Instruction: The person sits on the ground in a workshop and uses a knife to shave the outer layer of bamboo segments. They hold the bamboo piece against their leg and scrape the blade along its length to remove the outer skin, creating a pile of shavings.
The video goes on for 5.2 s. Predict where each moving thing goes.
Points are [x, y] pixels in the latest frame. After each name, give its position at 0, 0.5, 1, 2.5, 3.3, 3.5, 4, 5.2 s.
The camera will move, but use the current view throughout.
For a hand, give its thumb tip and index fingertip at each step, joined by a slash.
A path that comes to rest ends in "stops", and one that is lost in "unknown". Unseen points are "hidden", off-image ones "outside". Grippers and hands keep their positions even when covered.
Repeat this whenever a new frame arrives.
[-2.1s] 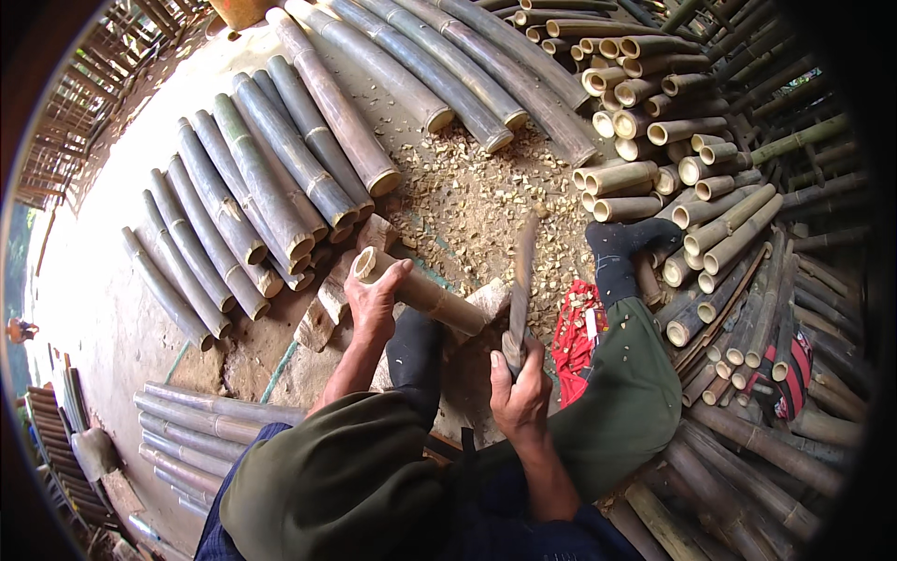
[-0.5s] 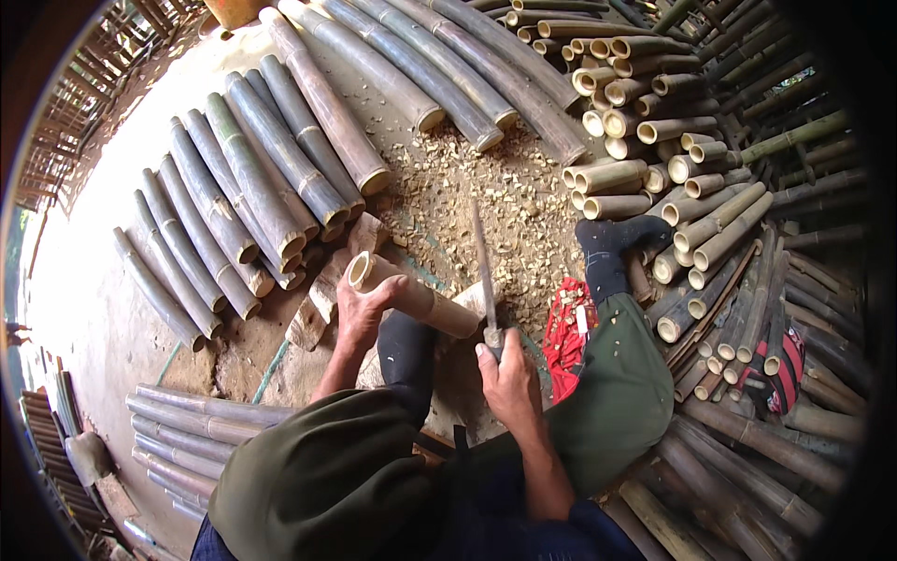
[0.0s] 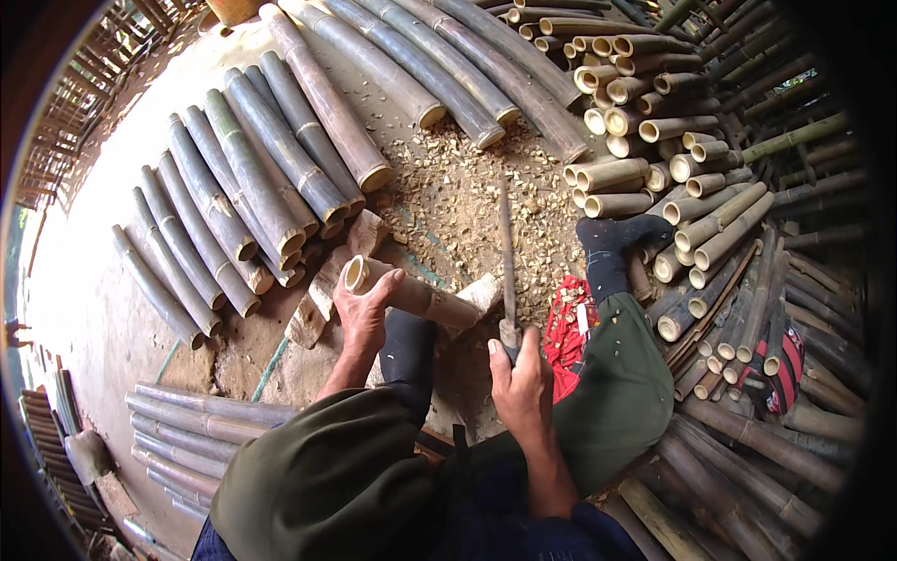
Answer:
long-bladed knife: [507, 273] [519, 283] [492, 315] [480, 282] [478, 288] [534, 273] [528, 294] [480, 301]
left hand: [400, 272]/[382, 263] [405, 272]/[387, 263] [405, 285]/[394, 263] [399, 268]/[383, 255] [405, 268]/[389, 253] [402, 268]/[381, 255] [410, 278]/[393, 263] [354, 278]/[348, 261]
right hand: [495, 344]/[513, 342] [484, 340]/[501, 339] [490, 352]/[505, 347] [480, 348]/[500, 344] [483, 343]/[501, 341] [495, 343]/[511, 336] [488, 344]/[502, 341] [475, 347]/[495, 340]

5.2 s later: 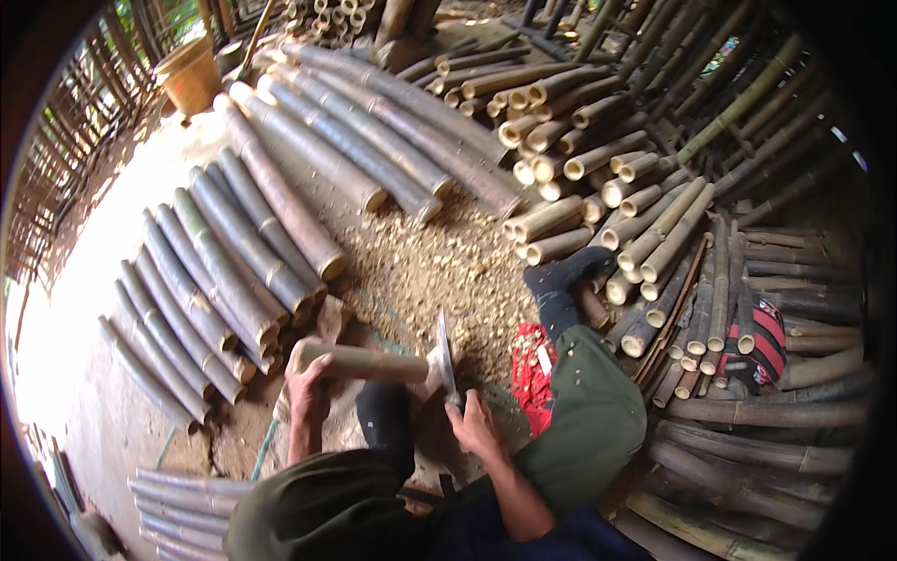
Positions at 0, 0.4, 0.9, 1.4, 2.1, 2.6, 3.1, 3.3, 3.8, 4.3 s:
short bamboo tube with a node: [367, 365] [394, 385] [556, 245] [577, 239] stops
short smooth bamboo tube: [639, 167] [639, 167] [639, 167] [639, 167] [648, 169] [654, 184] [586, 148] [433, 168] [406, 262] [368, 350]
short pale bamboo tube: [642, 201] [642, 201] [642, 201] [642, 201] [642, 201] [646, 205] [597, 113] [458, 140] [366, 286] [366, 286]
left hand: [327, 359]/[319, 344] [347, 359]/[358, 350] [401, 387]/[391, 376] [398, 392]/[391, 382] [404, 409]/[397, 400] [404, 399]/[398, 391] [406, 387]/[399, 379] [402, 385]/[395, 376] [399, 370]/[397, 367] [366, 329]/[362, 326]
right hand: [450, 404]/[467, 395] [421, 422]/[435, 383] [555, 264]/[557, 272] [547, 302]/[554, 297] [643, 198]/[646, 191] [647, 201]/[648, 203] [632, 120]/[626, 117] [503, 161]/[498, 146] [441, 306]/[436, 301] [474, 409]/[482, 395]

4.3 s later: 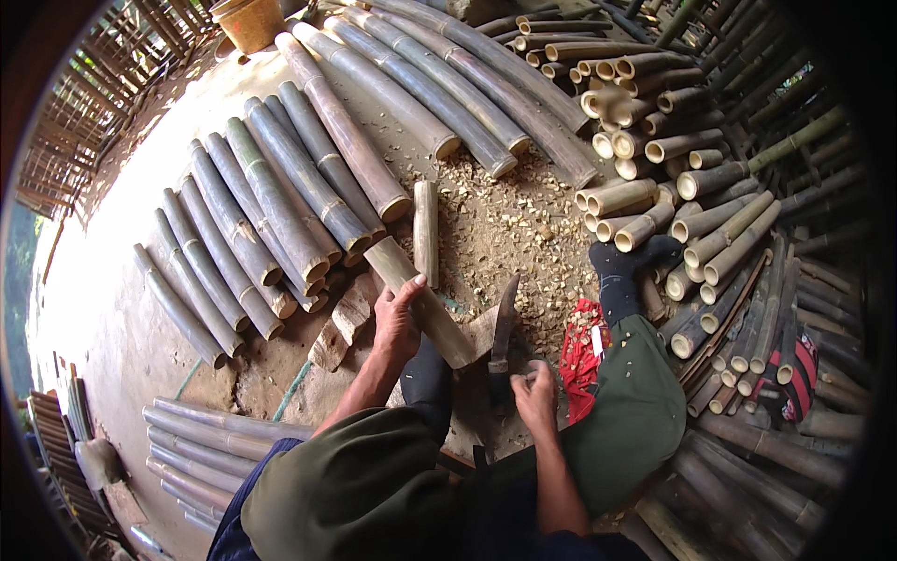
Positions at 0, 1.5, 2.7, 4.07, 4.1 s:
long-bladed knife: [502, 334] [504, 313] [497, 303] [522, 315] [505, 349]
short smooth bamboo tube: [421, 302] [438, 316] [434, 318] [439, 323] [443, 324]
left hand: [421, 279]/[416, 276] [426, 301]/[418, 295] [430, 309]/[418, 299] [426, 315]/[412, 301] [427, 316]/[413, 301]
right hand: [516, 380]/[526, 366] [499, 374]/[515, 371] stops

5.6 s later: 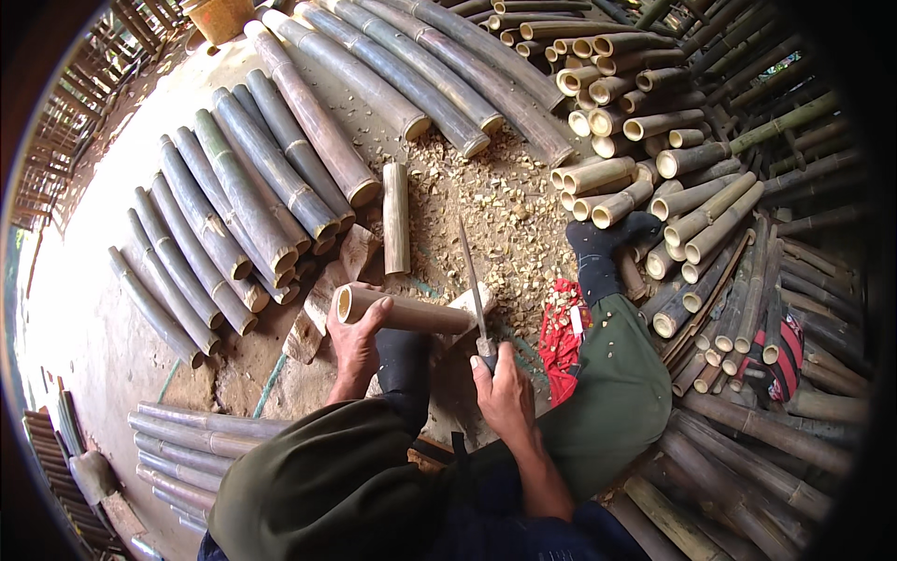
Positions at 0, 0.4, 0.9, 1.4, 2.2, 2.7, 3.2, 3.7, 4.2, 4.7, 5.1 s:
long-bladed knife: [475, 295] [469, 300] [478, 283] [496, 281] [473, 272] [485, 284] [492, 282] [505, 284] [504, 292] [483, 316] [494, 296]
left hand: [385, 303]/[369, 289] [391, 304]/[373, 285] [385, 299]/[365, 287] [397, 304]/[375, 291] [388, 301]/[367, 287] [396, 317]/[376, 295] [403, 330]/[386, 295] [385, 316]/[367, 289] [388, 338]/[378, 301] [381, 346]/[380, 308] [381, 354]/[386, 318]
right hand: [474, 360]/[493, 359] [472, 355]/[486, 356] [476, 352]/[491, 353] [481, 354]/[497, 353] [475, 343]/[493, 341] [477, 351]/[495, 350] stops

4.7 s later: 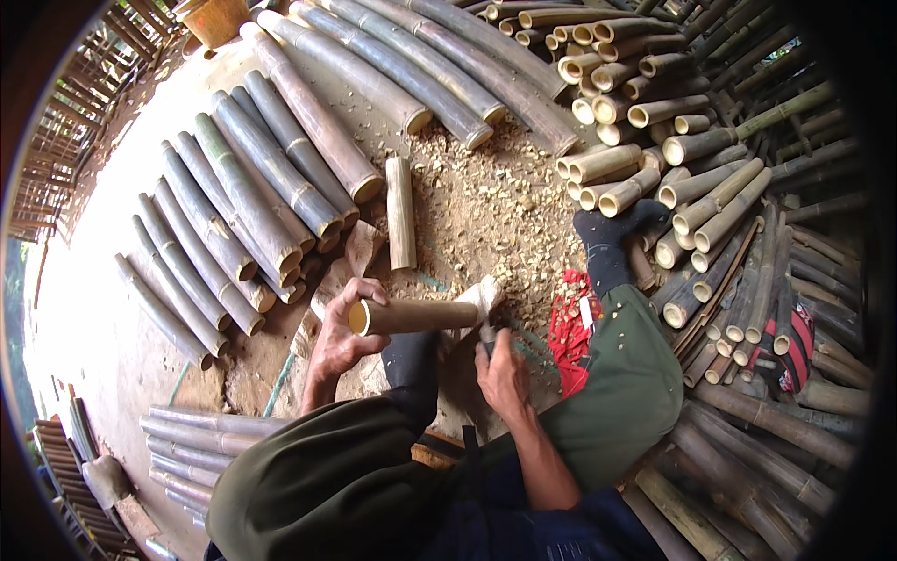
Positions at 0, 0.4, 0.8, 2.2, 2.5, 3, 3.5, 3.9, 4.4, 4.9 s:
long-bladed knife: [486, 309] [496, 288] [503, 295] [475, 300] [479, 316] [468, 296] [475, 287] [479, 283] [508, 286] [484, 323]
short smooth bamboo tube: [413, 317] [416, 320] [397, 289] [406, 297] [410, 296] [408, 294] [408, 295] [408, 295] [411, 298] [416, 299]
left hand: [384, 343]/[381, 306] [384, 352]/[388, 316] [368, 312]/[346, 251] [372, 260]/[362, 262] [381, 264]/[368, 259] [386, 268]/[373, 260] [389, 275]/[379, 260] [390, 267]/[375, 263] [400, 270]/[382, 270] [403, 282]/[387, 266]
right hand: [481, 351]/[498, 346] [484, 347]/[502, 343] [491, 354]/[508, 327] [475, 356]/[489, 350] [475, 351]/[490, 346] [472, 353]/[488, 347] [476, 353]/[493, 348] [478, 351]/[493, 345] [482, 347]/[499, 346] [477, 350]/[491, 348]

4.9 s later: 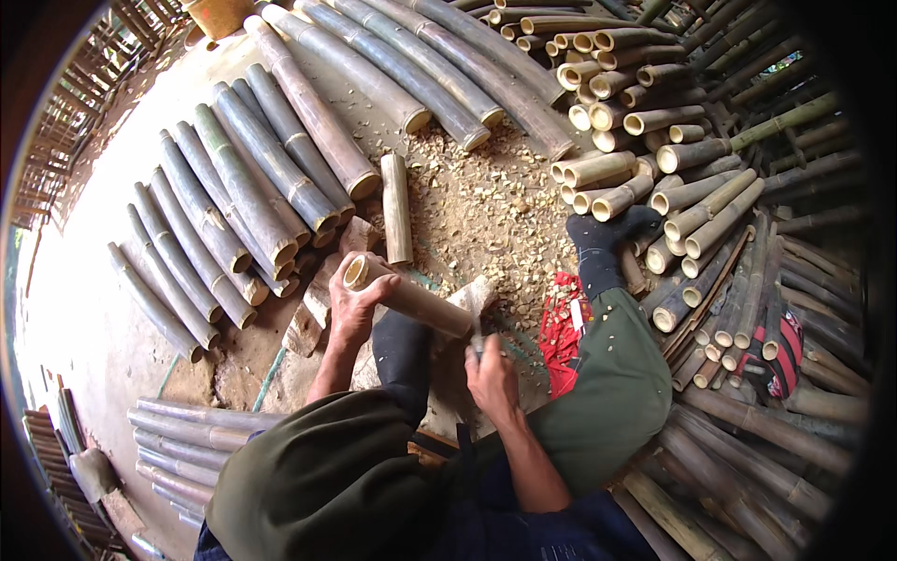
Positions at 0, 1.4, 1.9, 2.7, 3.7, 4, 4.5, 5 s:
long-bladed knife: [475, 323] [474, 313] [467, 293] [473, 308] [470, 305] [500, 283] [480, 307] [466, 305]
left hand: [398, 278]/[381, 263] [380, 286]/[367, 270] [392, 277]/[374, 265] [391, 287]/[378, 267] [378, 274]/[364, 257] [377, 271]/[359, 262] [389, 284]/[373, 263] [388, 289]/[375, 264]

